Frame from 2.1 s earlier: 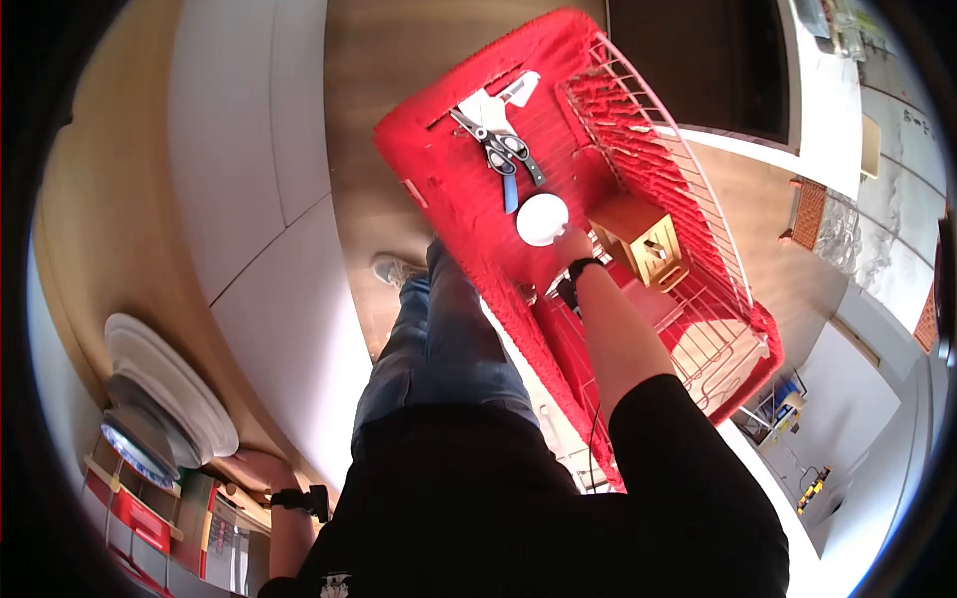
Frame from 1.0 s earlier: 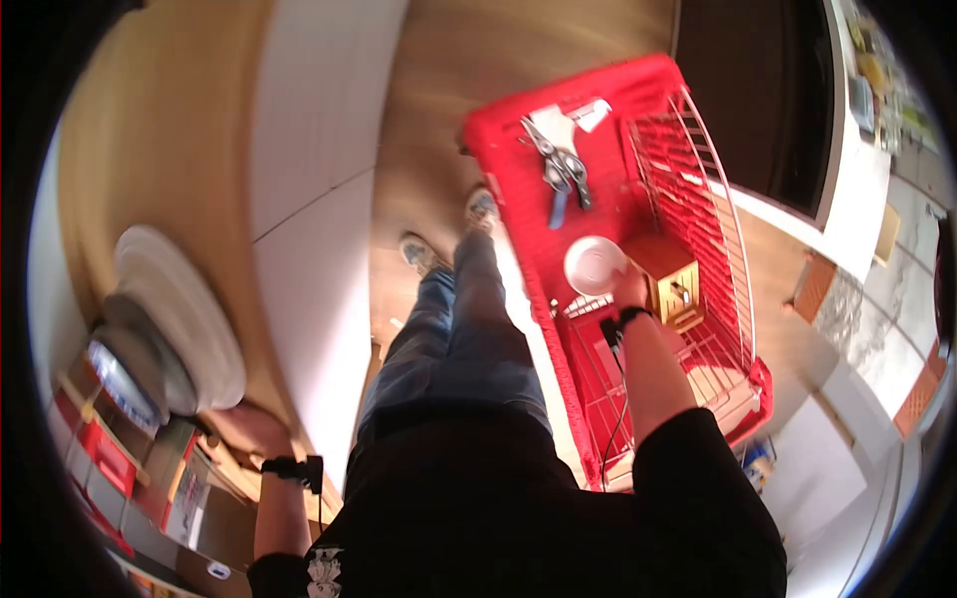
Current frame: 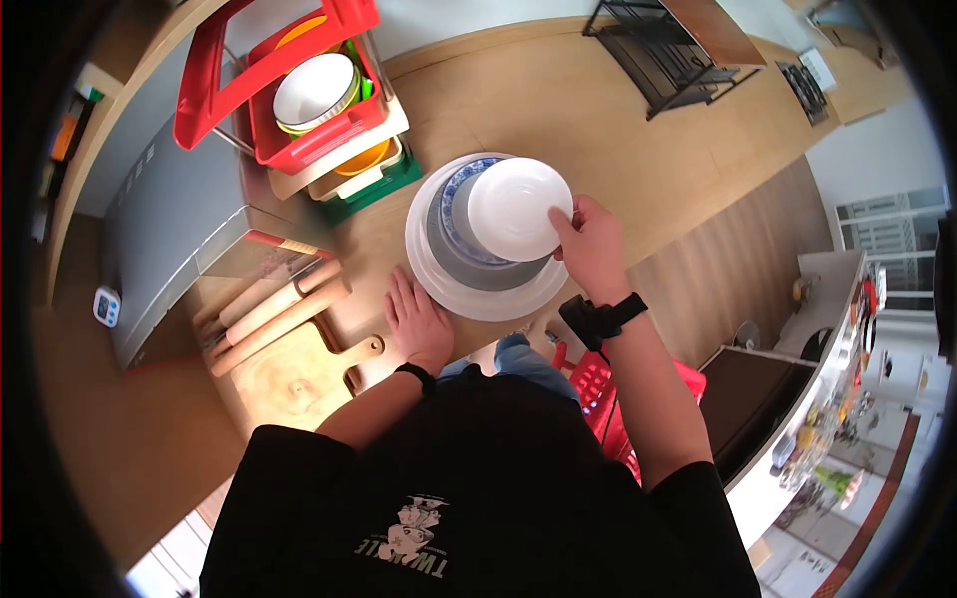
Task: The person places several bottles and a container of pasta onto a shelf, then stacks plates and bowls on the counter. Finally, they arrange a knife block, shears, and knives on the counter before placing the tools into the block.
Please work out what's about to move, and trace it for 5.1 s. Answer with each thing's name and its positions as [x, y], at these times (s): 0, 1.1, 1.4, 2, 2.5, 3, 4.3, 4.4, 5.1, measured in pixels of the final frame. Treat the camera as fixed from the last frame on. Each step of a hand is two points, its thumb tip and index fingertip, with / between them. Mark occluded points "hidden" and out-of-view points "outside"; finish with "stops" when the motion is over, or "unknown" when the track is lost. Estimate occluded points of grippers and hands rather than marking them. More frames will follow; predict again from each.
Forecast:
small white dish: [519, 209] [493, 210] [486, 213] [535, 163] [528, 124] [492, 66] [486, 54] stops
stack of plates and bowls: [481, 242] [481, 242] [491, 237] [525, 198] [519, 162] [489, 109] [487, 101] stops
left hand: [434, 304]/[413, 278] [428, 299]/[419, 279] [445, 296]/[429, 281] [448, 271]/[417, 221] [435, 290]/[413, 204] [434, 289]/[413, 203] [423, 281]/[422, 214] [419, 279]/[416, 217] [547, 278]/[597, 226]
right hand: [554, 209]/[556, 213] [588, 213]/[589, 198] [576, 250]/[568, 252] [600, 213]/[591, 214] [591, 178]/[583, 181] [550, 136]/[544, 138] [604, 394]/[605, 389] [596, 421]/[597, 414] [609, 481]/[623, 479]

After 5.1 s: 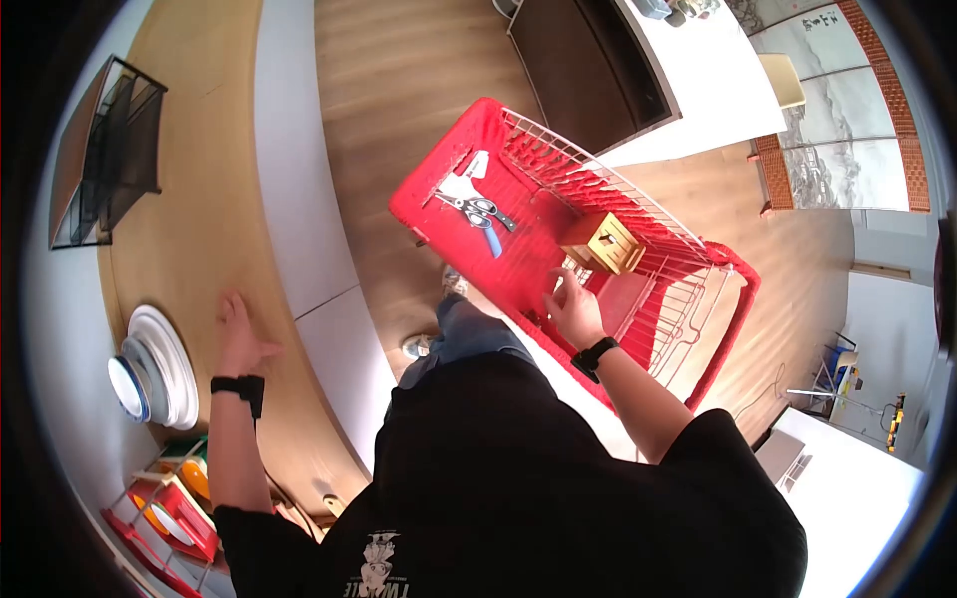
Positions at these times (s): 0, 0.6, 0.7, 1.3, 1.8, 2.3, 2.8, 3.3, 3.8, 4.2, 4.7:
wooden knife block: [604, 245] [604, 245] [602, 242] [601, 244] [509, 165] [160, 235] [156, 285] [155, 298] [159, 315] [168, 326] [175, 314]
left hand: [274, 350]/[229, 291] [276, 353]/[233, 283] [274, 353]/[234, 281] [276, 352]/[231, 288] [278, 352]/[231, 295] [276, 352]/[228, 300] [202, 349]/[158, 356] [180, 346]/[167, 356] [201, 359]/[207, 363] [219, 357]/[218, 356] [314, 385]/[254, 374]
right hand: [545, 298]/[552, 276] [628, 255]/[637, 260] [636, 249]/[646, 256] [630, 239]/[624, 254] [575, 129]/[572, 158] [126, 203]/[142, 213] [92, 267]/[113, 259] [168, 304]/[175, 280] [178, 302]/[166, 275] [460, 158]/[468, 157] [488, 232]/[494, 213]

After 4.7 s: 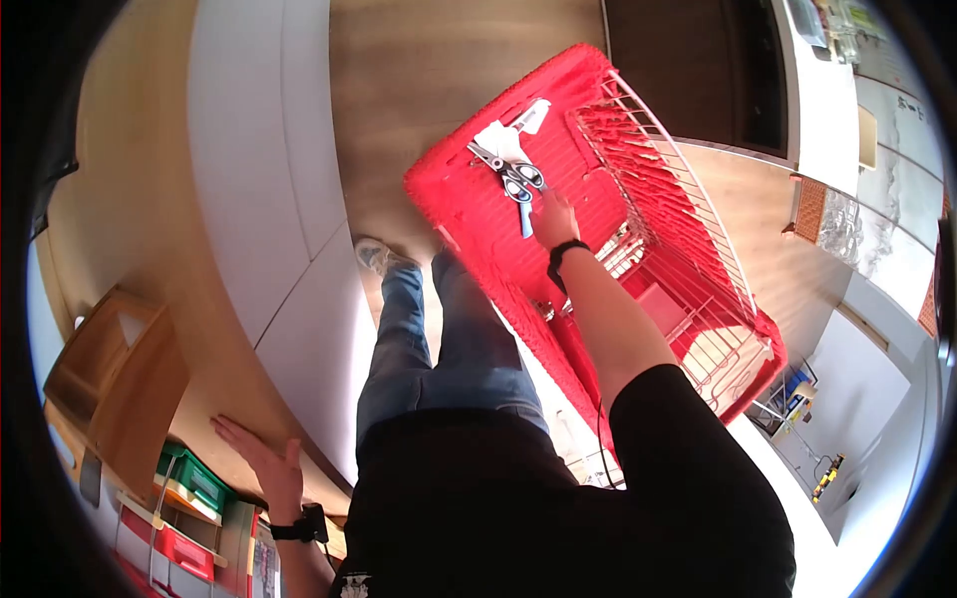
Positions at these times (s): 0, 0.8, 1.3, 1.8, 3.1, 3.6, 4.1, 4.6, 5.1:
black and white kitchen shears: [508, 172] [525, 193] [507, 197] [513, 215] [254, 448] [245, 469] [254, 471] stops
black-handled steel knife: [519, 161] [524, 171] [510, 175] [518, 187] [233, 427] [213, 433] [195, 445] hidden hidden
blue-handled cleaver: [523, 206] [523, 206] [502, 175] [512, 191] [235, 456] [219, 461] [225, 467] stops
right hand: [528, 215]/[542, 190] [527, 220]/[547, 194] [508, 214]/[535, 196] [516, 237]/[533, 220] [271, 465]/[248, 428] [261, 481]/[237, 450] [211, 470]/[196, 463] unknown

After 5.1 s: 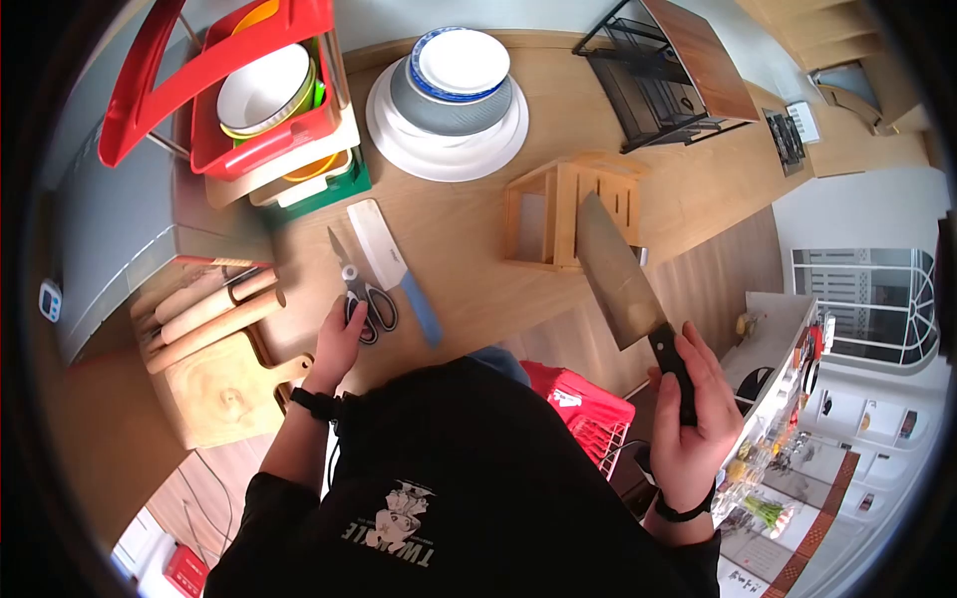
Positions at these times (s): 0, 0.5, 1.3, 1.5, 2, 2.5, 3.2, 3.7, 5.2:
black and white kitchen shears: [357, 287] [357, 285] [359, 287] [359, 287] [378, 288] [526, 315] [681, 268] [688, 223] [668, 208]
black-handled steel knife: [631, 296] [610, 265] [609, 244] [614, 236] [601, 200] stops
blue-handled cleaver: [392, 266] [392, 266] [392, 266] [392, 266] [392, 266] [392, 266] [391, 265] [369, 257] [650, 428]
left hand: [363, 304]/[363, 307] [362, 304]/[362, 307] [362, 303]/[361, 303] [362, 304]/[362, 301] [378, 319]/[381, 314] [514, 360]/[518, 338] [435, 355]/[437, 318] [391, 345]/[387, 326] [573, 464]/[612, 368]
right hand: [675, 375]/[682, 340] [656, 330]/[653, 295] [670, 269]/[659, 242] [662, 245]/[652, 226] [642, 256]/[672, 230] [560, 358]/[562, 347] [713, 275]/[715, 266] [729, 209]/[731, 200] [629, 400]/[663, 371]

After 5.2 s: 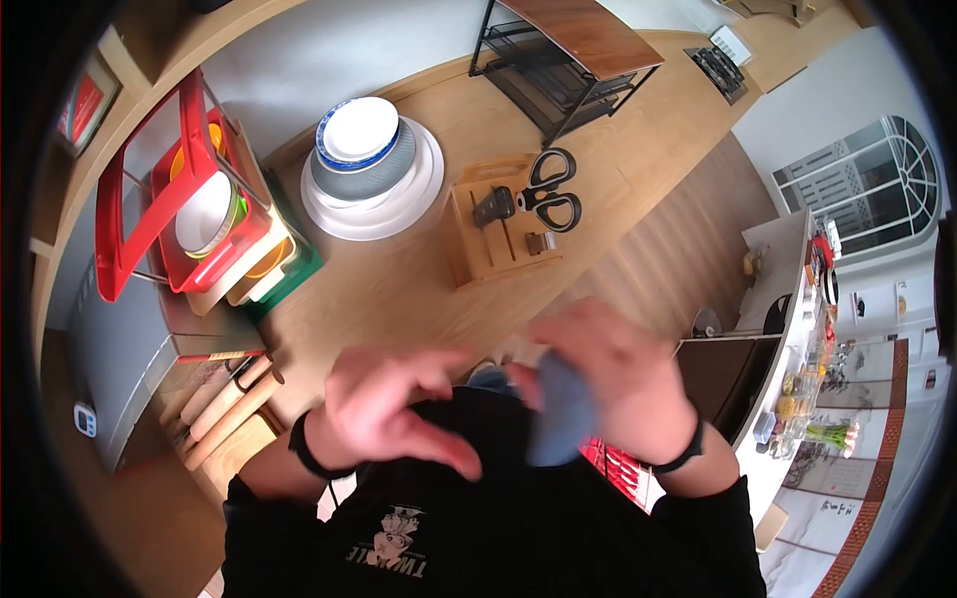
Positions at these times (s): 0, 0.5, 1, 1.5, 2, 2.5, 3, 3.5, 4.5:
wooden knife block: [501, 223] [501, 223] [501, 223] [501, 223] [501, 223] [509, 228] [518, 145] [511, 123] [468, 73]
black and white kitchen shears: [544, 194] [544, 194] [544, 194] [544, 194] [544, 194] [556, 198] [561, 102] [550, 72] [496, 20]
black-handled steel knife: [493, 206] [493, 206] [493, 206] [493, 206] [493, 206] [506, 227] [524, 124] [515, 95] [464, 39]
blue-handled cleaver: [559, 401] [572, 246] [559, 250] [525, 221] [526, 254] [544, 263] [561, 153] [550, 120] [497, 54]
left hand: [484, 448]/[465, 351] [443, 353]/[430, 307] [445, 354]/[433, 307] [447, 354]/[435, 307] [435, 365]/[431, 303] [380, 364]/[351, 284] stops
right hand: [521, 378]/[539, 342] [600, 259]/[601, 233] [586, 252]/[583, 224] [542, 231]/[545, 200] [545, 291]/[573, 245] [538, 277]/[541, 245] [544, 187]/[545, 164] [514, 183]/[562, 143] [451, 124]/[512, 98]

